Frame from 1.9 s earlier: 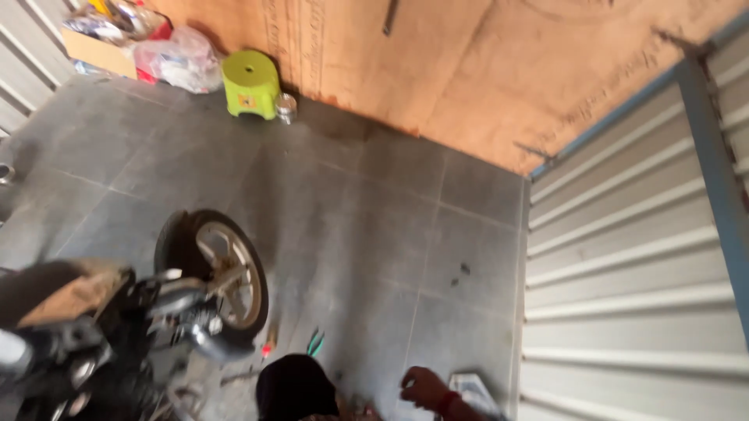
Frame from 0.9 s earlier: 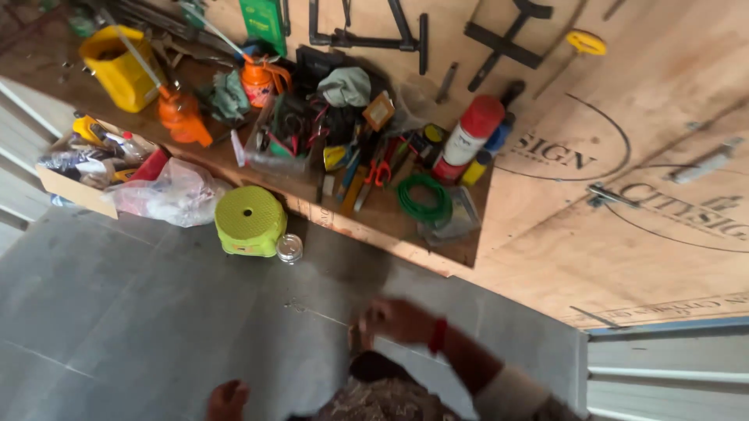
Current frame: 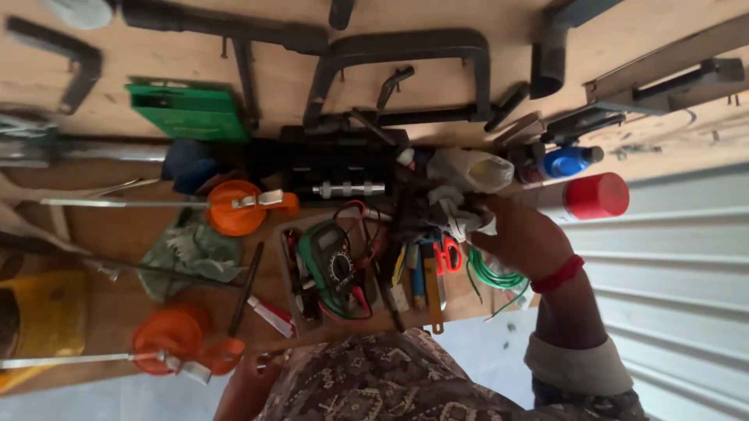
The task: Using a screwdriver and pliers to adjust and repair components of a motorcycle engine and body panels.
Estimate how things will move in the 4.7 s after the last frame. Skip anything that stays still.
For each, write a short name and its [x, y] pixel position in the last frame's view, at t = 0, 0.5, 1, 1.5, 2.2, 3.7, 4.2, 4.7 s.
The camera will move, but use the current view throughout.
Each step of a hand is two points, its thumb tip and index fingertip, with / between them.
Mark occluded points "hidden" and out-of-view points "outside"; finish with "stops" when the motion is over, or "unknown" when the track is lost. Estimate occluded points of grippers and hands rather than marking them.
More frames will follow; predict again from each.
left hand: [281, 361]/[269, 356] [265, 381]/[269, 373] [257, 371]/[245, 364] [256, 391]/[241, 383] [250, 390]/[235, 384] [245, 407]/[241, 403] [245, 382]/[232, 376] outside
right hand: [469, 237]/[471, 209] [363, 185]/[344, 164] [286, 325]/[278, 314] outside [350, 293]/[343, 281] [413, 173]/[402, 160] [449, 234]/[449, 224] [358, 325]/[354, 318]

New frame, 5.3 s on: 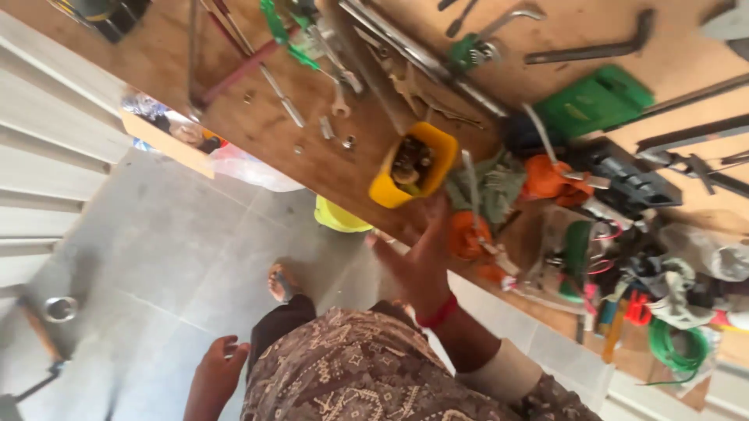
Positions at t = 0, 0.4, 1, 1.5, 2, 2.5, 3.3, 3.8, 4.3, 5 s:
yellow cut-open plastic container: [413, 165] [419, 174] [395, 167] [370, 161] stops
wooden-handled sledge hammer: [369, 70] [369, 70] [369, 70] [369, 70] [360, 60] [341, 65] [331, 93] [340, 101] stops
red T-handle socket wrench: [240, 72] [240, 72] [240, 72] [240, 72] [240, 72] [240, 72] [225, 106] [231, 110] [234, 100] [244, 92]
black T-handle socket wrench: [440, 188] [440, 188] [440, 188] [440, 188] hidden hidden hidden [438, 140] [440, 142] [440, 127]
left hand: [244, 346]/[233, 340] [198, 268]/[190, 260] [265, 209]/[260, 194] [275, 178]/[272, 173] [275, 162]/[272, 155] [263, 161]/[260, 151] [206, 115]/[187, 84] [202, 111]/[189, 81] [188, 101]/[207, 70] [191, 126]/[187, 102]
right hand: [376, 242]/[430, 190] [372, 195]/[436, 153] [368, 190]/[402, 138] [363, 194]/[397, 130] [388, 107]/[412, 82] [372, 113]/[382, 76] [375, 115]/[383, 96] [401, 119]/[405, 108] [415, 129]/[417, 120] [415, 125]/[425, 116]

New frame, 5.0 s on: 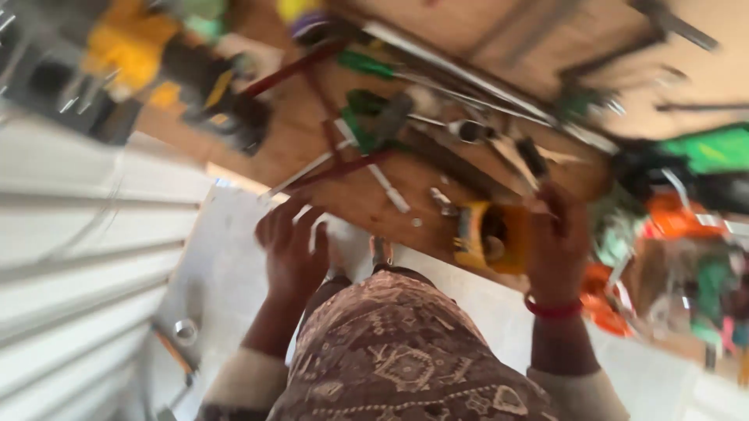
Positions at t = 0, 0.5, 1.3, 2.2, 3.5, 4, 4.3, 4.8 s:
yellow cut-open plastic container: [491, 237] [492, 237] [489, 240] [481, 239] [460, 221] stops
black T-handle socket wrench: [536, 167] [556, 220] stops
long chrome tube: [486, 84] [497, 90] [510, 116] [524, 100] [642, 153] [638, 171] hidden hidden
clear tray with green multimeter: [679, 298] [679, 298] [679, 298] [679, 298] [679, 298] [679, 298] [683, 286] [711, 303]
left hand: [325, 228]/[322, 210] [417, 81]/[430, 49] [393, 72]/[380, 55] [442, 75]/[440, 63] [570, 155]/[578, 137] unknown
right hand: [539, 206]/[547, 191] [465, 274]/[543, 220] [476, 277]/[538, 206] [487, 276]/[549, 206] [573, 347]/[575, 344] [686, 330]/outside [656, 323]/[722, 315] outside

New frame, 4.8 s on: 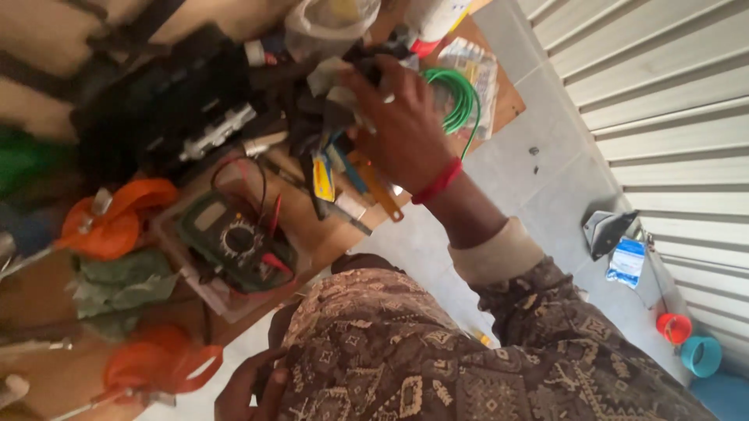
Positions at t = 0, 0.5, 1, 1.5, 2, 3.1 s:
grey and black rag bundle: [337, 94] [267, 302] [291, 322] [371, 139] [347, 93] [347, 93]
silver impact driver: [218, 132] [218, 132] [218, 132] [218, 132] [218, 132] [248, 74]
left hand: [279, 365]/[275, 354] [248, 328]/[237, 303] [292, 338]/[259, 295] [308, 319]/[266, 279] [299, 311]/[278, 285] [292, 306]/[275, 279]
right hand: [355, 126]/[353, 69] [331, 346]/[314, 354] [328, 351]/[285, 294] [389, 149]/[368, 109] [251, 116]/[224, 81] [275, 82]/[259, 52]

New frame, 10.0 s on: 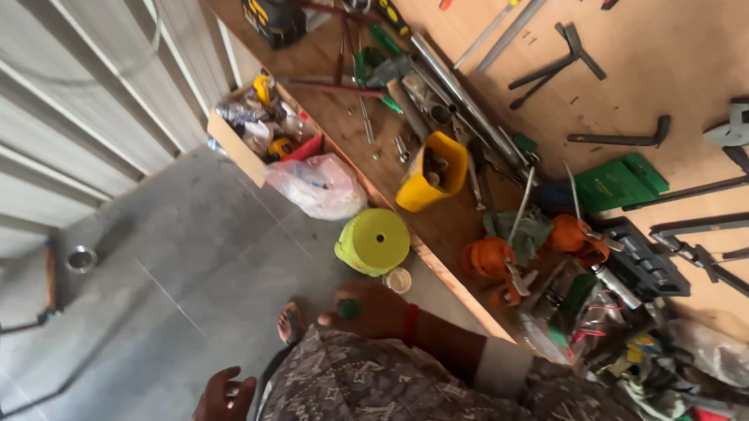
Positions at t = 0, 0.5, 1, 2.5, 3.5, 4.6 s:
green-handled screwdriver: [348, 309] [376, 410] outside outside outside outside
left hand: [252, 383]/[235, 373] outside outside outside outside outside
right hand: [325, 322]/[349, 314] outside outside outside outside outside

